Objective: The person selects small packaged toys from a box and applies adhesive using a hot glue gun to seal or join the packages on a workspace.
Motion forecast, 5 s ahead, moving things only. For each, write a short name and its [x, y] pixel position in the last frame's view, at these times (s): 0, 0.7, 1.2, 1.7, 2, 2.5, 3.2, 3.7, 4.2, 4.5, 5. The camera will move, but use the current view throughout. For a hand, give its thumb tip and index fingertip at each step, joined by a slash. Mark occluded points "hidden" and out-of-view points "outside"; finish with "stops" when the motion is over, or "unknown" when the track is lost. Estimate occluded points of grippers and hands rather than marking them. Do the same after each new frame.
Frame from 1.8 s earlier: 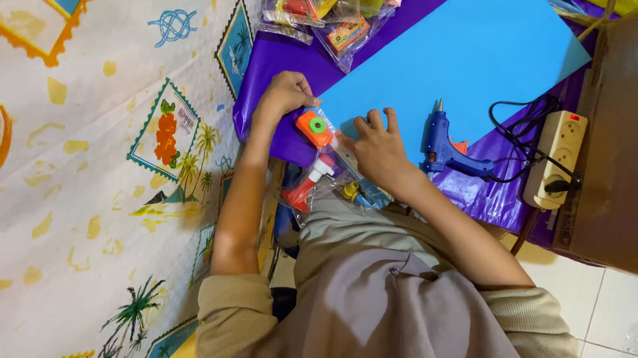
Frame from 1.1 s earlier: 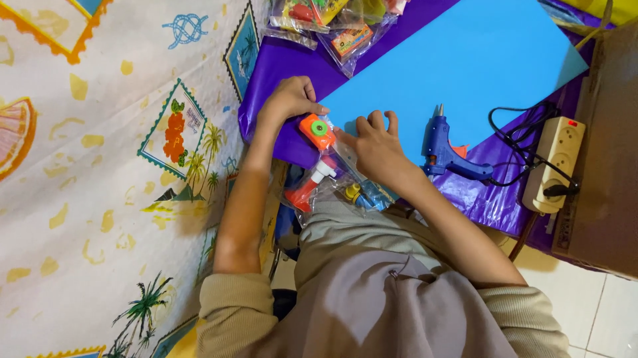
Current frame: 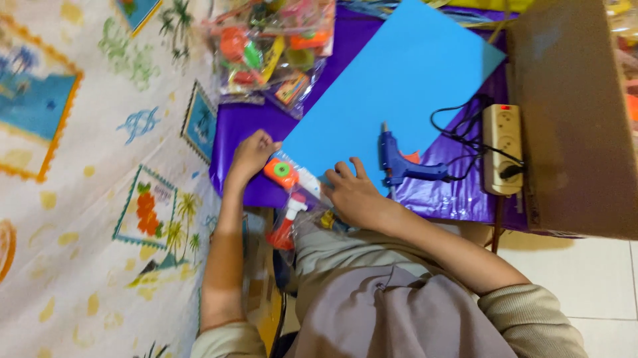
small clear bag of green and white trinkets: hidden hidden hidden [607, 144] [607, 144] [607, 144] hidden hidden hidden hidden outside
toy packet with orange camera and white header: hidden [629, 107] [629, 107] [629, 107] [629, 107] outside outside outside [635, 77] stops
left hand: [280, 146]/[273, 147] [481, 118]/[492, 99] [564, 159]/outside [616, 118]/[623, 123] [618, 120]/[627, 123] [612, 123]/[623, 128] [606, 143]/[616, 132] [603, 143]/[620, 134] [599, 146]/[625, 135] [596, 149]/[623, 134] outside
right hand: [335, 196]/[331, 192] [520, 145]/[532, 146] outside outside outside/[630, 141] outside outside outside outside outside outside

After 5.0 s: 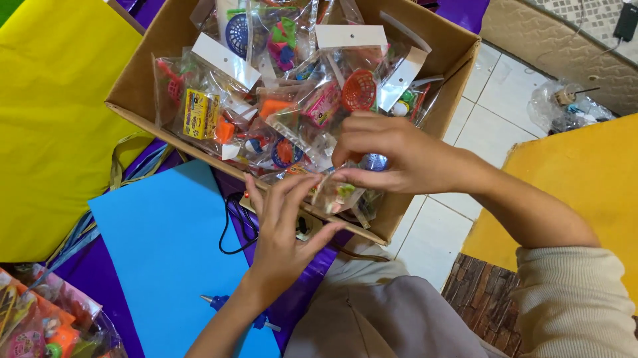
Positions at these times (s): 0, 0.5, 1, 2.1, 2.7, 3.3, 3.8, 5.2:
small clear bag of green and white trinkets: [339, 189] [347, 163] [328, 137] [344, 166] [290, 298] outside outside outside
left hand: [345, 223]/[320, 178] [325, 156]/[336, 144] [332, 151]/[315, 128] [344, 173]/[332, 163] [281, 315]/[272, 313] outside outside outside
right hand: [333, 175]/[335, 172] [364, 131]/[366, 122] [349, 141]/[336, 126] [346, 178]/[344, 162] [295, 303]/[283, 295] outside outside outside

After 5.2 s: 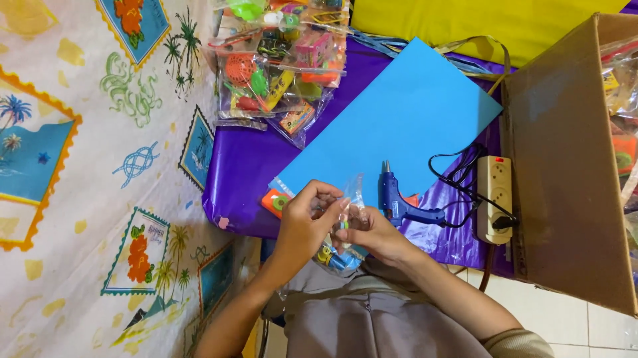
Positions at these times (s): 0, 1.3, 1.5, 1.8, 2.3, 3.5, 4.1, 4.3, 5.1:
blue hot glue gun: [396, 205] [396, 205] [396, 205] [395, 199] [400, 160] [329, 176] [328, 179] stops
small clear bag of green and white trinkets: [345, 214] [309, 205] [280, 202] [263, 200] [241, 217] [253, 214] stops
left hand: [345, 201]/[339, 197] [299, 190]/[302, 183] [263, 189]/[263, 179] [239, 191]/[241, 183] [213, 201]/[216, 196] [236, 185]/[239, 178] [244, 184]/[248, 179] stops
right hand: [335, 234]/[333, 225] [380, 204]/[367, 180] [423, 210]/[416, 177] [421, 221]/[411, 193] [399, 198]/[384, 178] [330, 188]/[333, 181] stops

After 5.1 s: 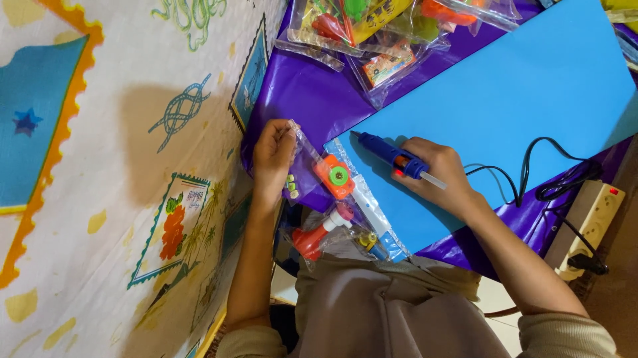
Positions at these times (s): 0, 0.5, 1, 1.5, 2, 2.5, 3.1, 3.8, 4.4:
blue hot glue gun: [393, 156] [393, 159] [394, 160] [395, 161] [395, 162] [394, 163] [386, 155] [437, 188] [416, 160]
small clear bag of green and white trinkets: [296, 170] [296, 171] [296, 173] [297, 172] [297, 172] [295, 170] [297, 170] [303, 180] [355, 183]
left hand: [291, 134]/[295, 129] [291, 135]/[296, 130] [290, 136]/[295, 131] [290, 135]/[295, 130] [289, 132]/[294, 127] [287, 131]/[292, 125] [288, 137]/[291, 132] [287, 146]/[292, 143] [359, 149]/[359, 139]
right hand: [389, 168]/[400, 159] [388, 173]/[398, 157] [392, 174]/[401, 161] [391, 174]/[401, 159] [392, 174]/[402, 161] [391, 177]/[402, 163] [394, 171]/[414, 170] [415, 199]/[425, 193] [382, 178]/[390, 169]

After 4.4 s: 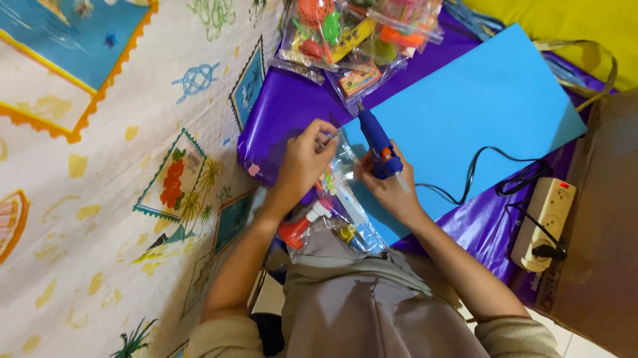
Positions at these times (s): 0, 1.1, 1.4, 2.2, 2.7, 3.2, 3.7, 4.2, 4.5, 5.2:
blue hot glue gun: [379, 147] [363, 145] [362, 145] [359, 148] [357, 148] [361, 147] [369, 143] [370, 136] [395, 144] [378, 169]
left hand: [335, 144]/[335, 136] [333, 137]/[331, 133] [333, 137]/[330, 133] [327, 146]/[328, 142] [324, 149]/[330, 136] [330, 159]/[333, 144] [340, 157]/[335, 144] [351, 190]/[333, 150] [343, 164]/[333, 152] [333, 146]/[324, 156]
right hand: [356, 169]/[362, 161] [350, 163]/[358, 154] [350, 164]/[358, 154] [351, 170]/[356, 157] [350, 171]/[356, 160] [351, 169]/[358, 155] [353, 164]/[362, 152] [350, 160]/[359, 150] [375, 157]/[372, 168] [375, 177]/[385, 191]

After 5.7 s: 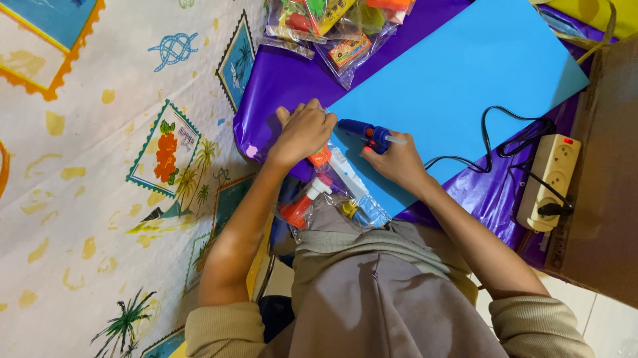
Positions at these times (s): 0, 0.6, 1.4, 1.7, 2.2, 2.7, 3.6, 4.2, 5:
blue hot glue gun: [369, 135] [367, 136] [367, 139] [368, 139] [368, 139] [367, 140] [353, 115] [389, 91] [410, 115]
small clear bag of green and white trinkets: [330, 149] [330, 149] [330, 150] [330, 151] [331, 153] [330, 152] [326, 150] [328, 154] [322, 122]
left hand: [329, 119]/[320, 131] [330, 118]/[320, 130] [332, 117]/[321, 132] [332, 116]/[321, 130] [333, 116]/[321, 129] [333, 116]/[321, 128] [330, 116]/[319, 125] [335, 128]/[325, 132] [359, 145]/[328, 125]
right hand: [362, 143]/[382, 158] [361, 142]/[380, 156] [361, 148]/[377, 157] [363, 151]/[376, 157] [363, 151]/[375, 158] [365, 151]/[377, 159] [357, 136]/[386, 147] [390, 123]/[406, 134] [404, 141]/[400, 136]

